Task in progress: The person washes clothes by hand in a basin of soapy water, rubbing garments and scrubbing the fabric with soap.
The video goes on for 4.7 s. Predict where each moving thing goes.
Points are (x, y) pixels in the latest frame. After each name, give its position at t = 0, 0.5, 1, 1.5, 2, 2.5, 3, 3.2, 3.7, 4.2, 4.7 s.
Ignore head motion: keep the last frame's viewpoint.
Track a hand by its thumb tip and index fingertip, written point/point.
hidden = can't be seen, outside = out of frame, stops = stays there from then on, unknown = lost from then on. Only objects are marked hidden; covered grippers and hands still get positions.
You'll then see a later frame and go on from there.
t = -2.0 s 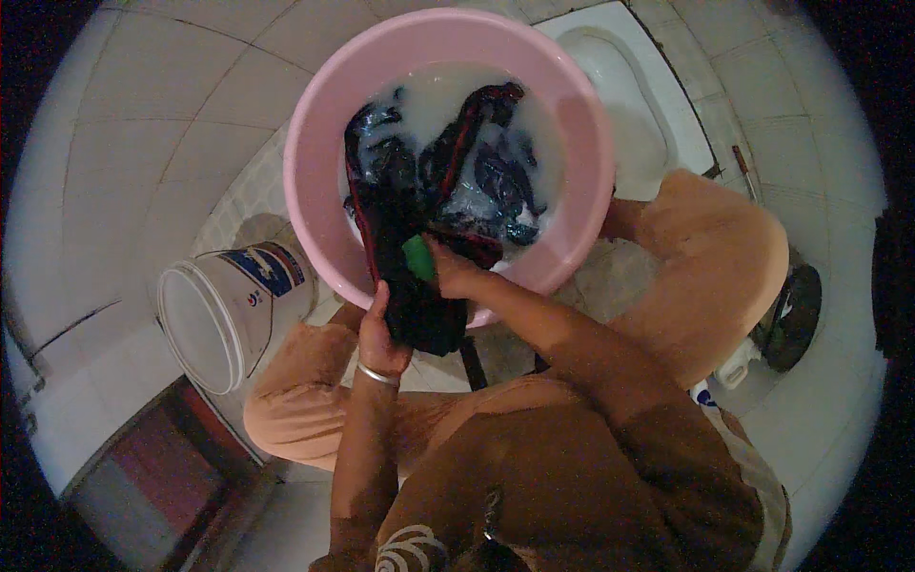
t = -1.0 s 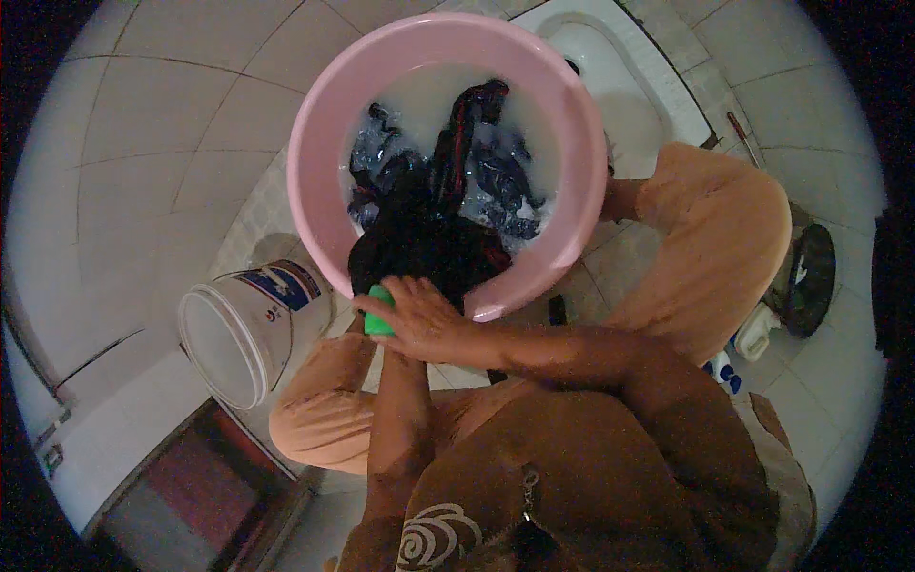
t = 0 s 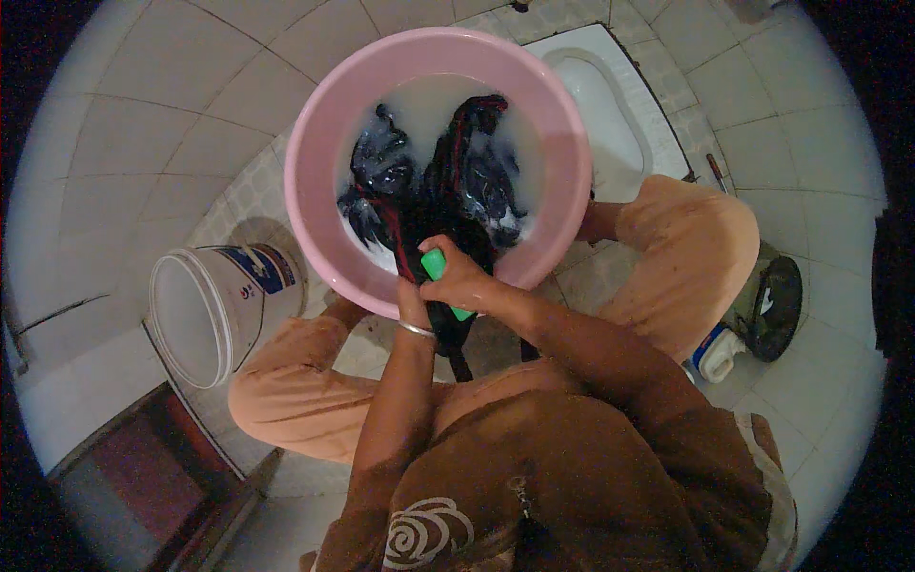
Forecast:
green soap bar: (443, 280) (389, 241) (382, 307) (437, 286) (481, 270) (424, 221) (464, 241) (466, 254) (465, 261) (486, 284) (447, 211)
black garment with red stripes: (446, 243) (435, 268) (441, 233) (455, 280) (453, 266) (435, 281) (445, 268) (436, 255) (457, 211) (455, 240) (458, 278)
left hand: (403, 254)/(417, 241) (397, 246)/(404, 229) (433, 273)/(429, 246) (480, 266)/(475, 237) (448, 253)/(437, 242) (449, 229)/(453, 213) (430, 258)/(451, 256) (417, 242)/(438, 233) (430, 246)/(443, 245) (410, 240)/(420, 231) (394, 251)/(449, 225)
right hand: (417, 296)/(423, 249) (381, 261)/(382, 221) (377, 319)/(371, 275) (425, 232)/(427, 208) (442, 263)/(440, 249) (418, 217)/(427, 195) (447, 248)/(439, 217) (450, 258)/(440, 223) (461, 280)/(469, 239) (467, 295)/(462, 266) (428, 226)/(446, 207)

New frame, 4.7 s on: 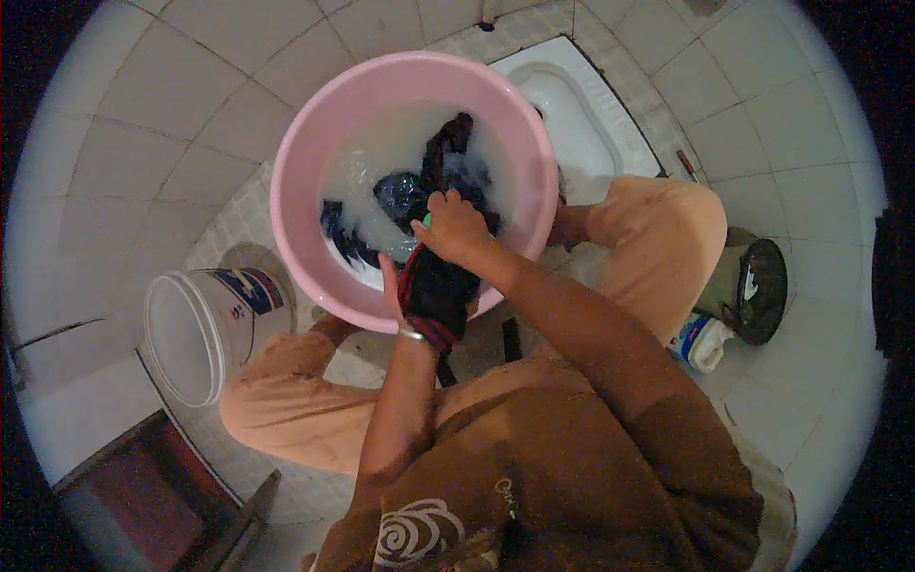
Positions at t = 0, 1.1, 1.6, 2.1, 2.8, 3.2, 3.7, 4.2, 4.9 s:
green soap bar: (427, 222) (421, 353) (451, 245) (455, 314) (410, 241) (464, 243) (448, 262) (436, 298) (453, 285)
black garment with red stripes: (440, 283) (419, 259) (422, 295) (434, 243) (421, 260) (429, 289) (409, 296) (414, 298) (421, 306)
left hand: (379, 260)/(430, 234) (432, 230)/(429, 209) (403, 239)/(411, 215) (420, 242)/(422, 237) (396, 234)/(413, 220) (434, 260)/(436, 240) (421, 270)/(415, 251) (417, 271)/(415, 252) (400, 297)/(412, 282)
right hand: (410, 236)/(427, 219) (426, 361)/(415, 342) (379, 256)/(383, 225) (415, 300)/(430, 274) (350, 256)/(341, 231) (429, 215)/(443, 202) (411, 227)/(397, 241) (407, 250)/(408, 246) (426, 226)/(423, 240)

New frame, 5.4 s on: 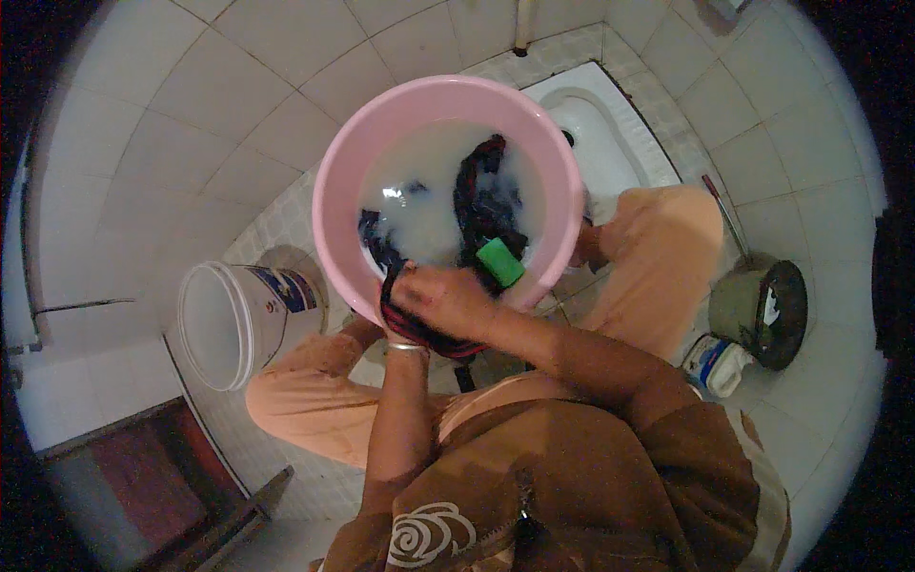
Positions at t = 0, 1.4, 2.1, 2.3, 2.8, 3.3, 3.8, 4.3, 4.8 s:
black garment with red stripes: (446, 332) (476, 290) (476, 309) (470, 285) (488, 294) (459, 286) (483, 274) (461, 298) (454, 312)
left hand: (383, 277)/(410, 267) (455, 261)/(465, 257) (430, 241)/(442, 234) (438, 248)/(454, 245) (451, 258)/(444, 260) (409, 254)/(426, 250) (398, 263)/(413, 255) (412, 241)/(437, 235) (395, 264)/(408, 254)
right hand: (405, 295)/(409, 287) (444, 232)/(444, 225) (410, 256)/(414, 255) (443, 214)/(449, 217) (431, 252)/(439, 251) (417, 232)/(423, 240) (392, 292)/(398, 284) (411, 239)/(423, 237) (415, 268)/(412, 254)

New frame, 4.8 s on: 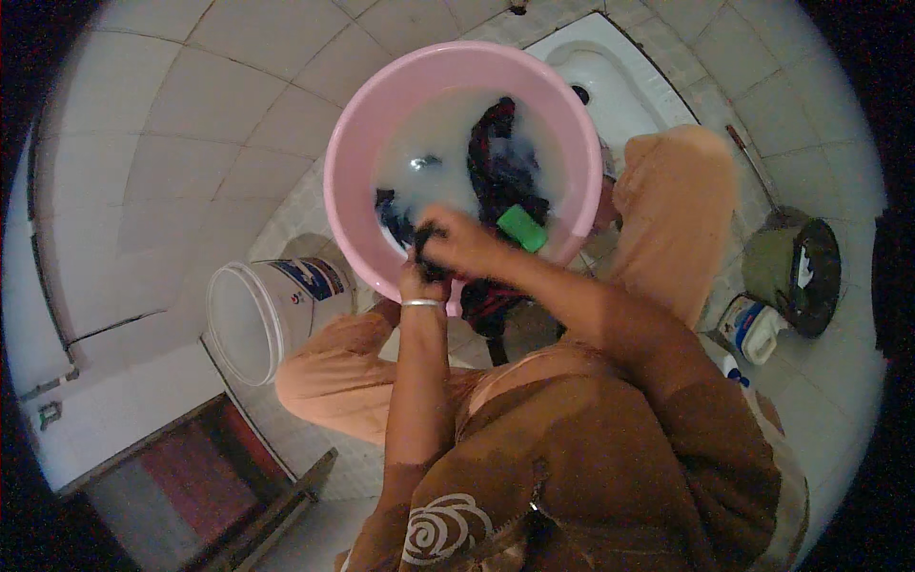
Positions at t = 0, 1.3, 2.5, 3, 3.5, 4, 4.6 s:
black garment with red stripes: (479, 286) (499, 256) (468, 269) (497, 251) (473, 269) (492, 255) (468, 257)
left hand: (415, 242)/(427, 231) (454, 262)/(441, 249) (406, 254)/(416, 249) (421, 241)/(434, 232) (397, 249)/(409, 250) (420, 287)/(427, 261) (394, 221)/(399, 229)
right hand: (433, 246)/(430, 232) (415, 285)/(407, 271) (439, 231)/(430, 208) (420, 258)/(424, 250) (464, 258)/(471, 253) (422, 300)/(426, 283) (441, 229)/(451, 239)

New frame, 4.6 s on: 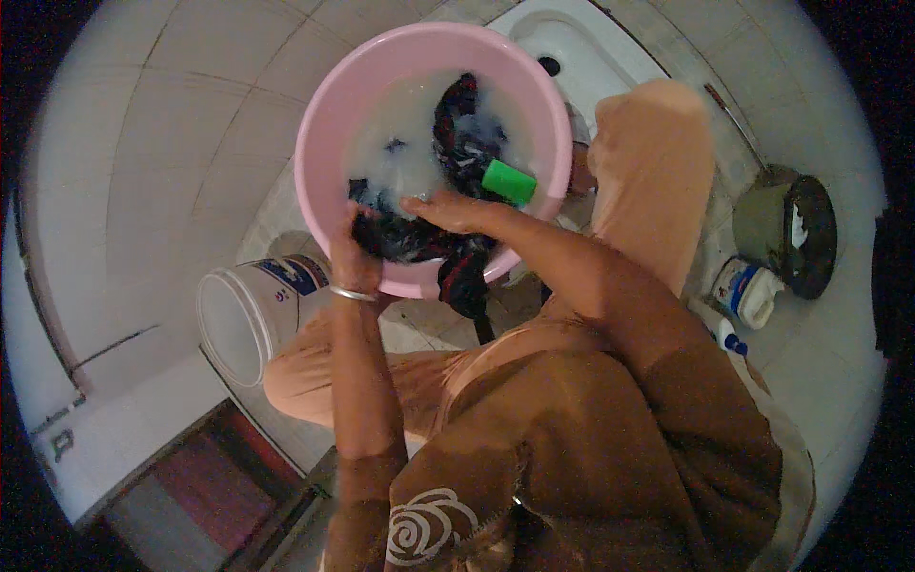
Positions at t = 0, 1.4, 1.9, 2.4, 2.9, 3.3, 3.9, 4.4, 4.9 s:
black garment with red stripes: (436, 240) (468, 248) (443, 248) (461, 208) (469, 242) (463, 226) (481, 214) (460, 243) (457, 217)
left hand: (358, 213)/(365, 220) (411, 220)/(430, 206) (408, 213)/(421, 211) (387, 224)/(405, 212) (431, 230)/(429, 233) (437, 228)/(423, 223) (398, 231)/(413, 214) (411, 205)/(427, 208) (421, 238)/(423, 233)
right hand: (407, 215)/(420, 225) (417, 204)/(426, 196) (435, 225)/(435, 203) (412, 256)/(404, 243) (413, 225)/(422, 216) (451, 212)/(447, 195) (405, 271)/(406, 249) (437, 199)/(447, 191) (471, 166)/(464, 150)

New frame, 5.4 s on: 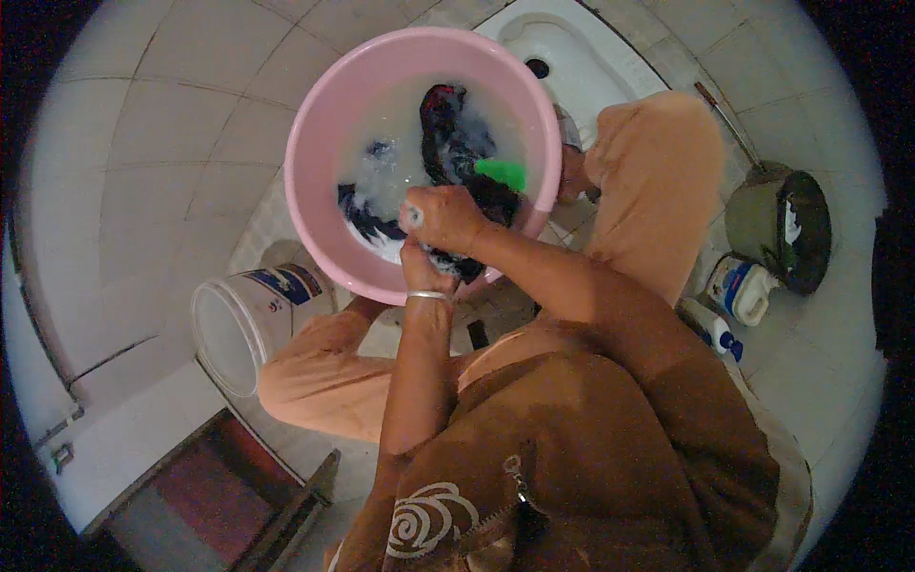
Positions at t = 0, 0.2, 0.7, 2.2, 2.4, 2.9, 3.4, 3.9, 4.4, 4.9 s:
black garment with red stripes: (479, 214) (471, 215) (450, 230) (439, 240) (469, 219) (455, 253) (424, 245) (448, 248) (435, 240) (435, 236)
left hand: (417, 225)/(425, 212) (416, 222)/(426, 212) (413, 240)/(421, 230) (384, 238)/(402, 228) (389, 228)/(404, 221) (441, 260)/(439, 265) (434, 295)/(406, 285) (452, 316)/(431, 312) (449, 310)/(429, 306) (449, 290)/(439, 273)
right hand: (409, 237)/(413, 221) (403, 249)/(406, 238) (456, 189)/(454, 166) (420, 222)/(417, 198) (383, 270)/(383, 259) (430, 207)/(437, 207) (463, 269)/(446, 257) (510, 287)/(494, 272) (477, 280)/(456, 273) (467, 267)/(463, 262)

